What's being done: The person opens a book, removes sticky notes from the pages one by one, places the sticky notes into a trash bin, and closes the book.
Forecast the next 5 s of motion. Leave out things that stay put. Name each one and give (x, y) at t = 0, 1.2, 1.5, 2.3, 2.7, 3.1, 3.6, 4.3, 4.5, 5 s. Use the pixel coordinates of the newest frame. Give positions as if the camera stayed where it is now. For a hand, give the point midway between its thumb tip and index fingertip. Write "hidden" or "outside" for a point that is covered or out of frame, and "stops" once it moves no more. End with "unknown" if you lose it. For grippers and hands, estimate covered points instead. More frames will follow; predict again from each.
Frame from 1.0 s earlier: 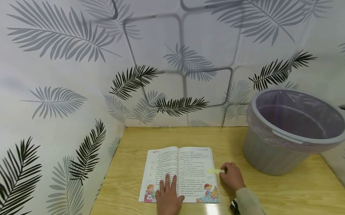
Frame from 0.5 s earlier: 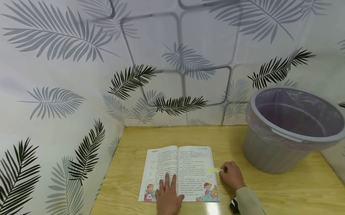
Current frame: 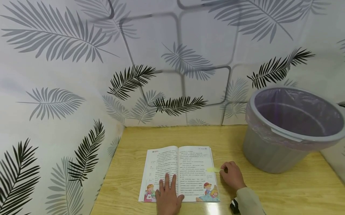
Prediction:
yellow sticky note strip: (215, 170) (214, 169) (215, 169) (216, 168) (217, 168) (219, 166) (222, 160) (225, 152) (226, 149) (231, 144)
right hand: (219, 166) (219, 166) (219, 165) (221, 165) (222, 165) (223, 164) (227, 158) (230, 151) (231, 149) (235, 145)

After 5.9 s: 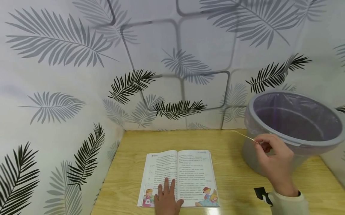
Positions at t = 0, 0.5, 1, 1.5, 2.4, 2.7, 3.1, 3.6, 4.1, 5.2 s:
yellow sticky note strip: (245, 136) (275, 125) (284, 127) (282, 131) hidden hidden hidden hidden hidden hidden
right hand: (250, 138) (280, 128) (289, 130) (290, 131) (286, 129) (277, 131) (243, 140) (199, 170) (180, 188) (175, 182)

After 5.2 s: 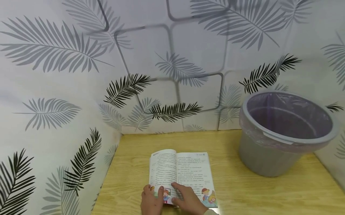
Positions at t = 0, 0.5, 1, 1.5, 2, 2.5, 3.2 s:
pink-covered illustrated book: (179, 179) (178, 177) (183, 176) (188, 173) (188, 172) (189, 175) (189, 175)
left hand: (158, 179) (158, 176) (169, 172) (189, 184) (185, 183) (187, 187) (187, 188)
right hand: (172, 184) (173, 178) (178, 172) (186, 169) (195, 169) (204, 177) (205, 177)

